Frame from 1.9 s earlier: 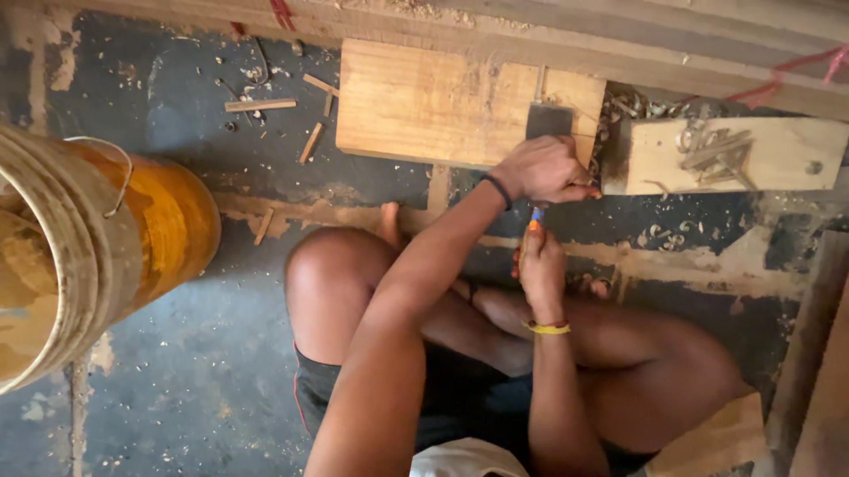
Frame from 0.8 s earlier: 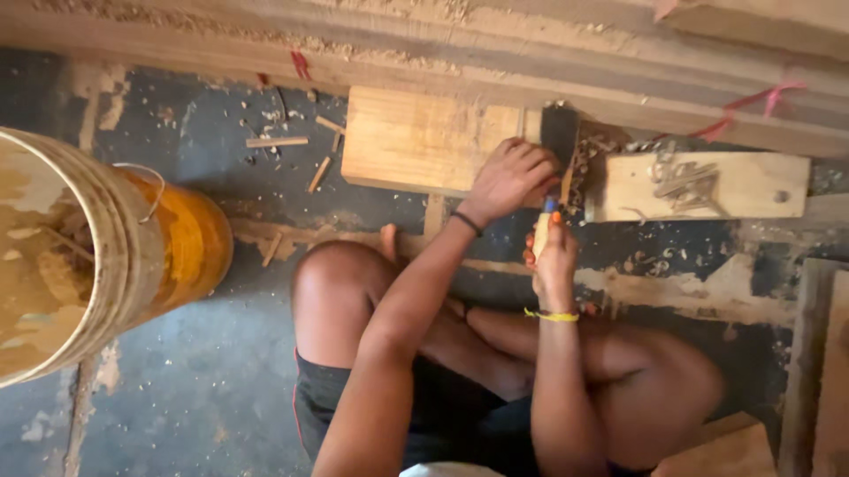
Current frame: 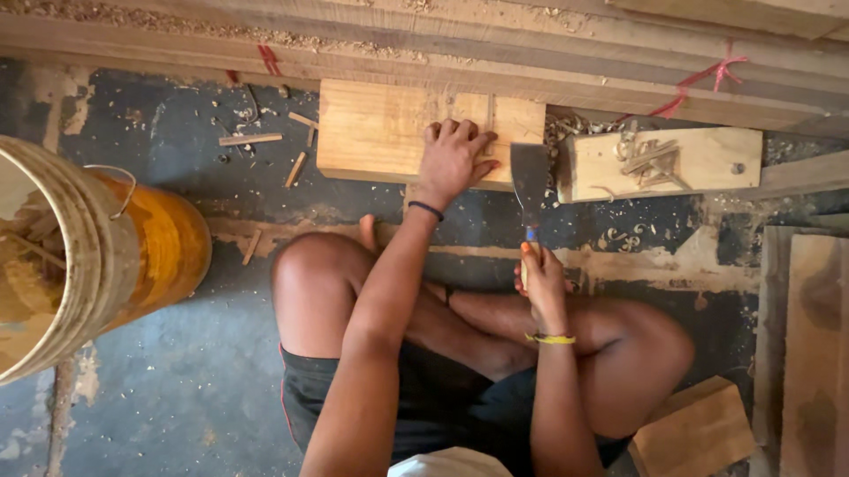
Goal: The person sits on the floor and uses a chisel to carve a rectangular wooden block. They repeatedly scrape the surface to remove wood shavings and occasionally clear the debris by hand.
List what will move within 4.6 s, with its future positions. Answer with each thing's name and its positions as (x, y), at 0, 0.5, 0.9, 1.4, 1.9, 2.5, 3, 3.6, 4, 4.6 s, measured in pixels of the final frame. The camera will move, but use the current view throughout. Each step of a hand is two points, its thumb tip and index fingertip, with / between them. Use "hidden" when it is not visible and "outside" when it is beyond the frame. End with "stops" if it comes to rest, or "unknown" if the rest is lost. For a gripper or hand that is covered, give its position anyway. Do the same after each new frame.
wide-blade chisel with yellow and blue handle: (531, 217) (529, 225) (533, 226) (524, 228) (520, 227) (522, 227) (520, 231) (516, 228) (510, 224) (507, 185)
left hand: (498, 165)/(494, 138) (497, 167)/(501, 126) (501, 169)/(497, 115) (563, 228)/(544, 213) (561, 222)/(532, 216) (563, 221)/(532, 216) (560, 218)/(531, 215) (552, 213)/(541, 215) (544, 210)/(542, 211) (542, 173)/(532, 173)
right hand: (525, 247)/(521, 256) (524, 253)/(521, 265) (534, 254)/(525, 264) (533, 264)/(526, 277) (530, 262)/(522, 276) (532, 262)/(524, 277) (528, 267)/(518, 280) (522, 266)/(514, 277) (513, 261)/(505, 272) (507, 220)/(499, 235)

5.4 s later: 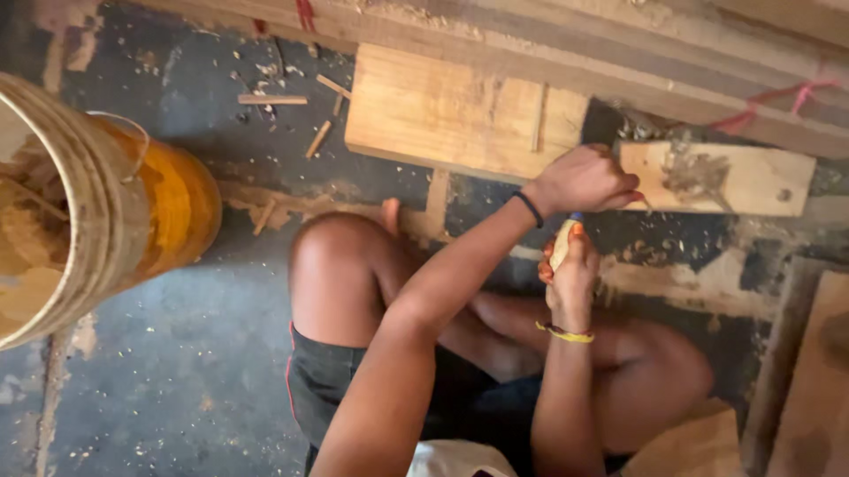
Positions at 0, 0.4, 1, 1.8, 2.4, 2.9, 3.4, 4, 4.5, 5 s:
wide-blade chisel with yellow and blue handle: (581, 201) (553, 228) (552, 230) (551, 227) (544, 223) (536, 213) (538, 198) (541, 173) (551, 159) (627, 183)
left hand: (636, 199)/(610, 191) (601, 232)/(579, 226) (602, 231)/(578, 224) (602, 230)/(572, 224) (595, 224)/(566, 221) (580, 218)/(566, 214) (582, 201)/(563, 197) (586, 180)/(569, 174) (596, 159)/(574, 151) (550, 153)/(556, 120)
right hand: (581, 227)/(560, 236) (556, 258)/(544, 267) (555, 261)/(542, 270) (557, 263)/(543, 274) (546, 260)/(533, 276) (531, 249)/(519, 263) (529, 235)/(518, 249) (535, 210)/(520, 223) (545, 190)/(531, 206) (620, 220)/(592, 223)

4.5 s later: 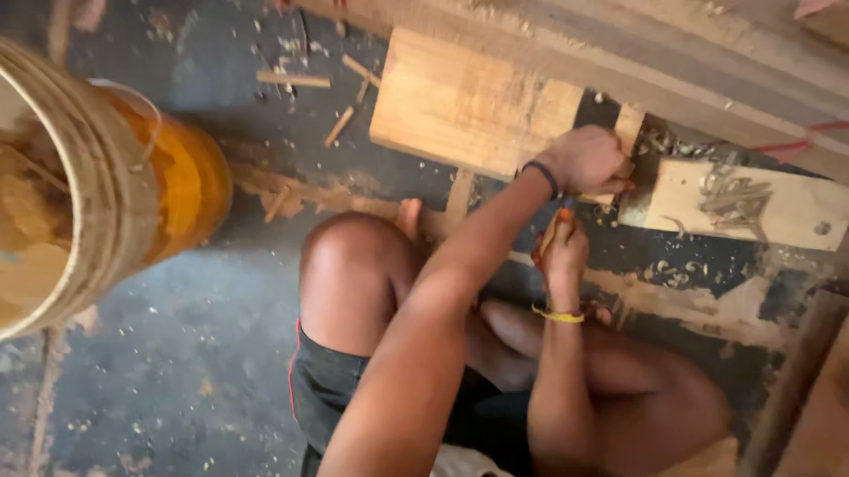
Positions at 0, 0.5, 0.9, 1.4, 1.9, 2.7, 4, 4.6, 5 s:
wide-blade chisel with yellow and blue handle: (580, 178) (657, 212) (621, 231) (607, 228) (595, 222) (552, 214) (546, 146) (553, 157) (557, 165)
thin wooden stick: (598, 98) (598, 98) (591, 120) (582, 117) (593, 116) hidden hidden hidden hidden
left hand: (628, 185)/(604, 173) (584, 176)/(596, 143) (574, 164)/(584, 137) (570, 159)/(587, 123) (585, 166)/(602, 97) (600, 234)/(603, 215) (582, 159)/(618, 116) (592, 168)/(612, 132) (614, 165)/(627, 135)
right hand: (569, 209)/(551, 223) (644, 249)/(614, 248) (613, 263)/(595, 266) (601, 260)/(581, 266) (589, 255)/(573, 259) (546, 232)/(536, 247) (543, 191)/(531, 202) (537, 191)/(526, 205) (542, 209)/(530, 220)

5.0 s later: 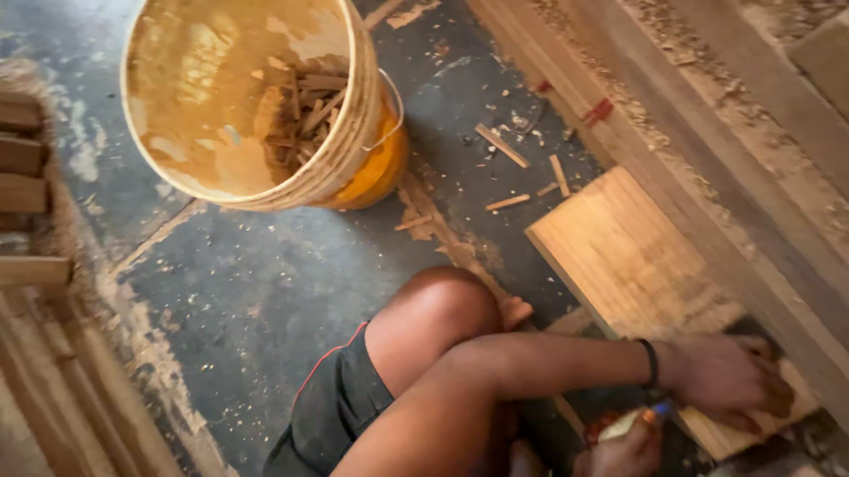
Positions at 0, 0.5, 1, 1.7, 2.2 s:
wide-blade chisel with yellow and blue handle: (688, 388) outside outside outside outside
thin wooden stick: hidden (796, 361) (828, 399) (760, 426) (786, 445)
left hand: (752, 434)/(784, 419) outside (778, 403)/(779, 358) (702, 407)/(707, 402) (727, 416)/(726, 414)
right hand: (648, 415)/(626, 415) outside outside outside outside

